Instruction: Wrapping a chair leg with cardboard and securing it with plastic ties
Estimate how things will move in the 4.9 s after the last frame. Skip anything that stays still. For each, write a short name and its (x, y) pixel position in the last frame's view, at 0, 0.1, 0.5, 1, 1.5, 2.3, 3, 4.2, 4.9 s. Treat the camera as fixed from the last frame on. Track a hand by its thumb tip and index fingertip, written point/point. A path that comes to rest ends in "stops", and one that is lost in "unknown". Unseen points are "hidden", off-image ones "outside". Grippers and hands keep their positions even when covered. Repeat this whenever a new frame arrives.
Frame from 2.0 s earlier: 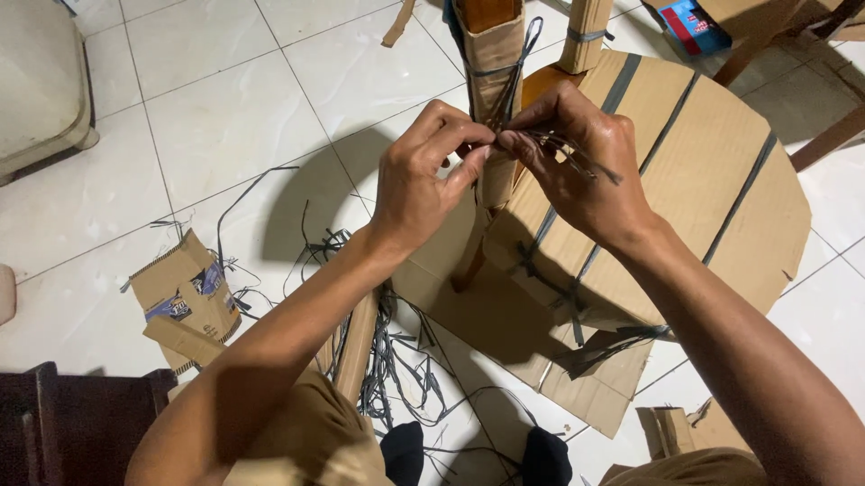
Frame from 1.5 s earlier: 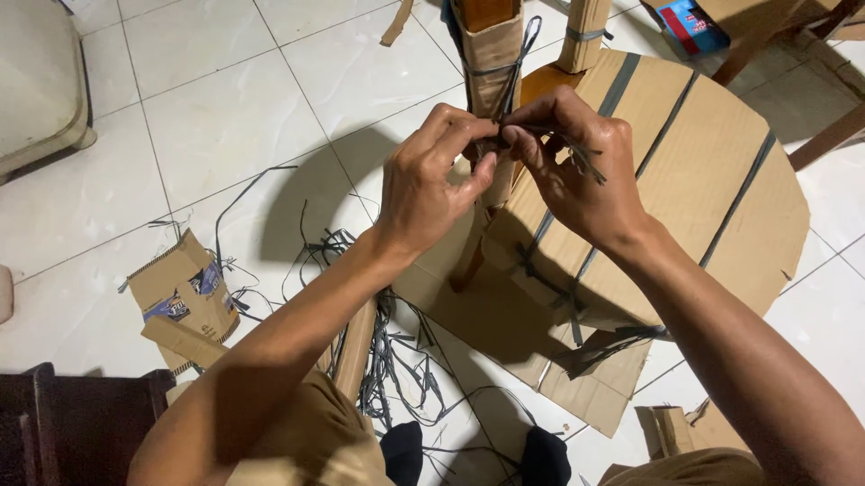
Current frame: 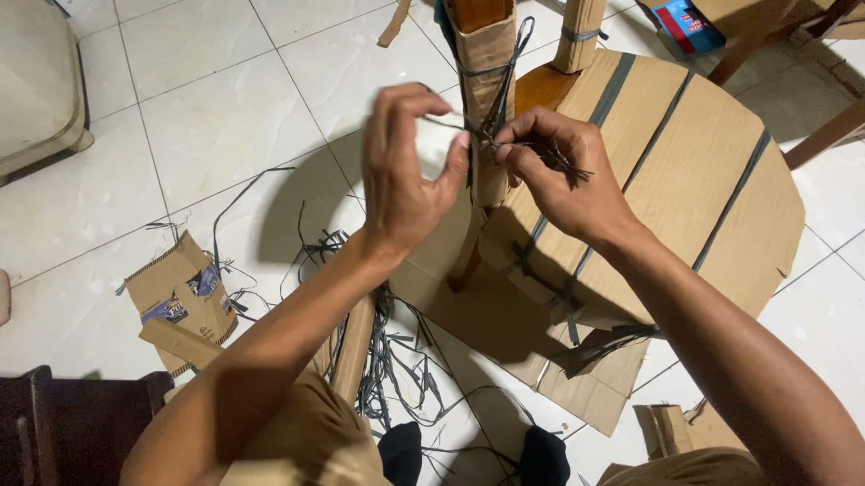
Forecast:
left hand: (460, 128)/(446, 108) (469, 139)/(453, 145) (495, 155)/(486, 146) (482, 157)/(486, 152) (479, 155)/(480, 152) (383, 120)/(378, 103) (313, 278)/(323, 270) (359, 300)/(350, 286) (285, 207)/(293, 191)
right hand: (508, 154)/(496, 154) (508, 150)/(499, 150) (507, 153)/(492, 148) (509, 141)/(502, 149) (491, 145)/(495, 138) (696, 55)/(681, 83) (560, 189)/(548, 180) (549, 196)/(544, 207) (546, 197)/(546, 211)

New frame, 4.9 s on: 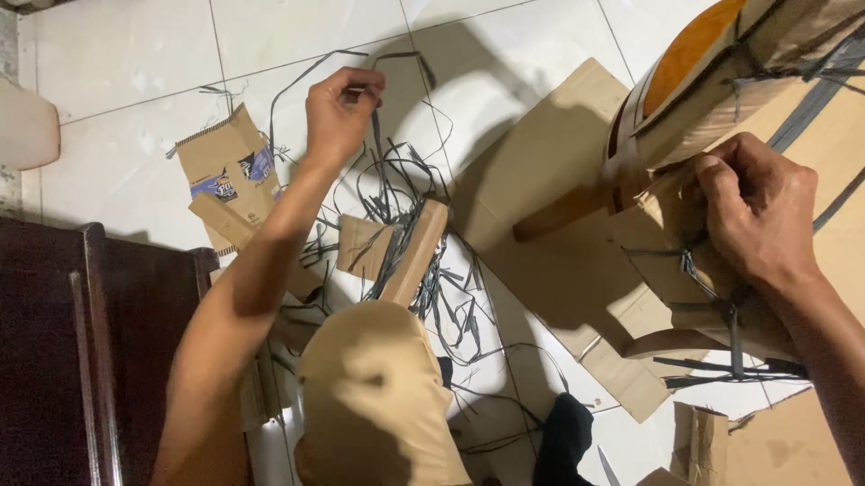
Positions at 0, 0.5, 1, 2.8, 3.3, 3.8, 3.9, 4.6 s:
dark gray plastic tie: hidden hidden hidden hidden (398, 221) (391, 166) (391, 160) (658, 156)
long black plastic strip: (377, 119) (352, 116) stops
left hand: (368, 99)/(382, 81) (443, 203)/(438, 193) (457, 162)/(464, 156) (391, 268)/(386, 266) (406, 233)/(409, 223) (395, 168)/(396, 166) (390, 153)/(397, 154) (645, 135)/(650, 134)
right hand: (715, 164)/(705, 182) (730, 172)/(717, 167) (732, 178)/(718, 165) unknown

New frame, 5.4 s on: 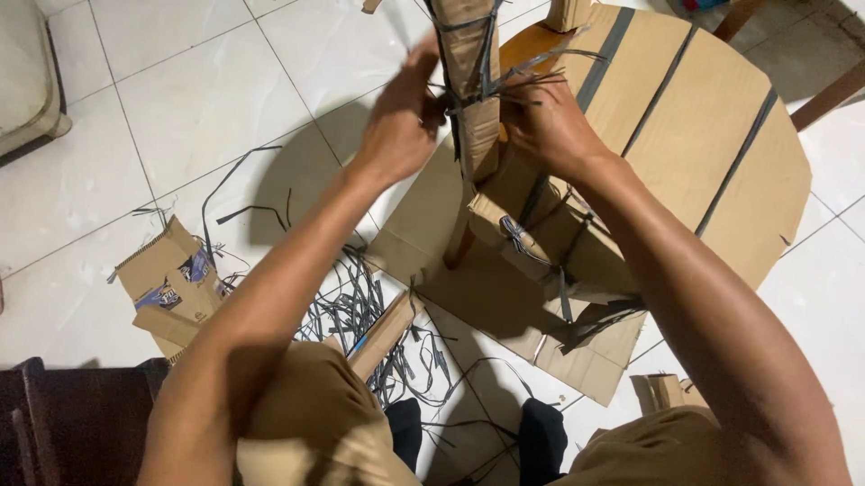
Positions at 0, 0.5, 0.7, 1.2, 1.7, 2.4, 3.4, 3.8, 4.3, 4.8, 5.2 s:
dark gray plastic tie: (443, 105) (439, 118) (441, 130) (472, 168) (455, 154) (465, 156) (466, 156) (476, 153) (477, 154) (469, 142) (475, 137)
left hand: (437, 97)/(450, 47) (417, 134)/(429, 135) (418, 154)/(423, 161) (430, 180)/(434, 185) (468, 201)/(471, 205) (450, 157)/(460, 147) (459, 161)/(447, 166) (476, 159)/(474, 162) (472, 156)/(469, 152) (420, 129)/(431, 138) (424, 134)/(428, 146)
right hand: (509, 111)/(506, 120) (539, 127)/(521, 105) (546, 147)/(507, 138) (502, 146)/(488, 143) (475, 152)/(455, 141) (487, 165)/(474, 162) (481, 157)/(483, 163) (485, 157)/(484, 164) (492, 155)/(489, 161) (531, 136)/(533, 141) (538, 112)/(539, 118)

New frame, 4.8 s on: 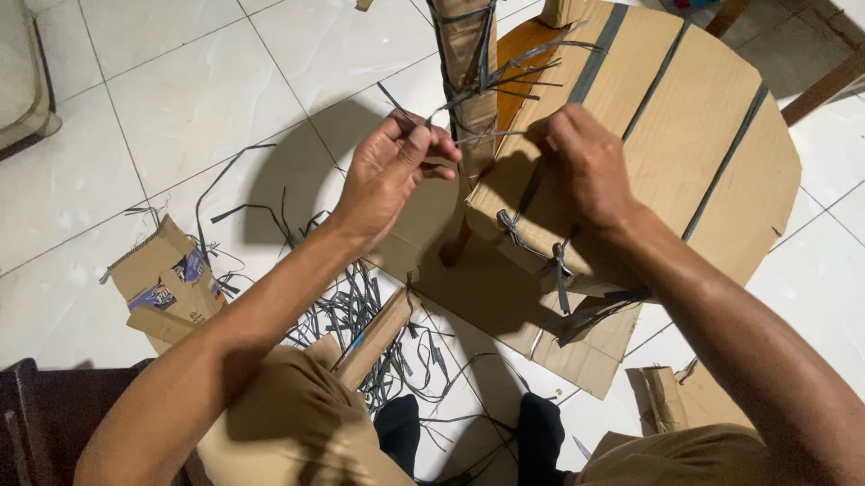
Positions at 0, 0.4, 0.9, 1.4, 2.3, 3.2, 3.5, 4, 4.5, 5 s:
dark gray plastic tie: (469, 139) (475, 134) (472, 133) (472, 132) (492, 154) (476, 132) (477, 132) (480, 157) (483, 141) (482, 135)
left hand: (420, 126)/(431, 135) (424, 131)/(428, 143) (444, 149)/(448, 135) (445, 146)/(428, 175) (489, 169)/(474, 181) (446, 156)/(422, 182) (437, 157)/(432, 182) (486, 171)/(461, 198) (472, 148)/(479, 126) (470, 146)/(479, 126)
right hand: (532, 133)/(534, 138) (538, 108)/(540, 115) (510, 121)/(522, 141) (506, 118)/(544, 144) (505, 159)/(512, 156) (516, 120)/(507, 120) (515, 120)/(500, 121) (487, 150)/(480, 149) (490, 140)/(480, 136) (484, 129)/(486, 127)

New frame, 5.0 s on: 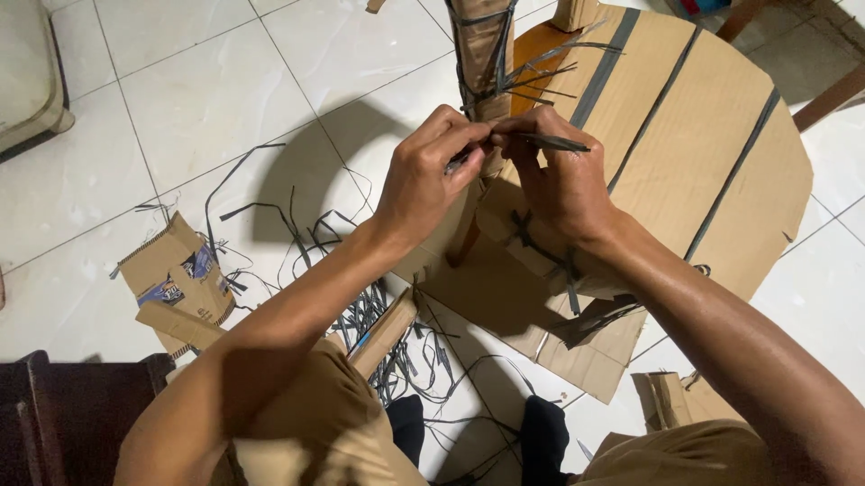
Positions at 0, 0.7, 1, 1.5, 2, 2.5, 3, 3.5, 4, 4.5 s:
left hand: (479, 149)/(489, 129) (480, 142)/(486, 132) (486, 139)/(481, 134) (481, 130)/(476, 127) (444, 117)/(435, 98) (489, 152)/(478, 140) (481, 147)/(476, 142) (479, 150)/(475, 149) (477, 148)/(480, 136) (484, 149)/(477, 143)

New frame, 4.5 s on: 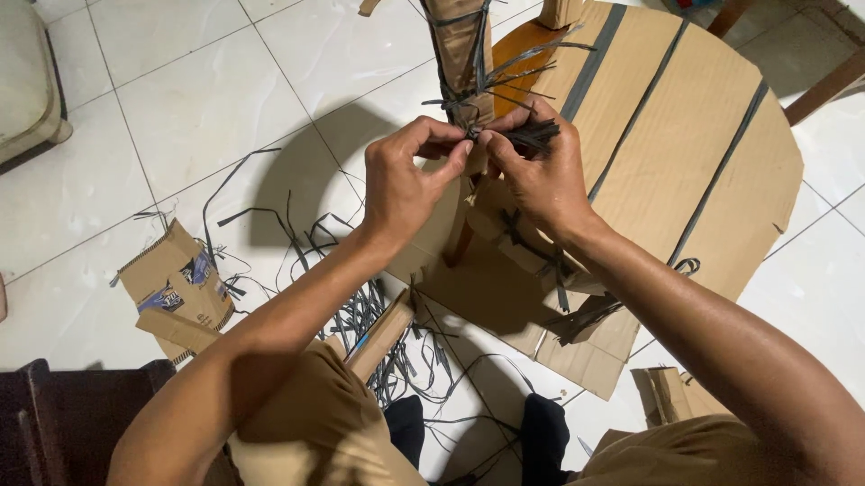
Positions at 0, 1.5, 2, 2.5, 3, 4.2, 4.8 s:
dark gray plastic tie: (474, 134) (474, 133) (475, 137) (472, 138) (480, 156) stops
left hand: (468, 146)/(460, 140) (463, 148)/(449, 138) (460, 155)/(453, 152) (451, 161)/(447, 156) (434, 165)/(432, 153) (343, 253)/(340, 241) (268, 414)/(276, 399)
right hand: (492, 135)/(496, 129) (534, 102)/(521, 108) (513, 124)/(517, 138) (514, 121)/(522, 128) (593, 93)/(596, 110) (671, 255)/(668, 266) (691, 300)/(694, 304)

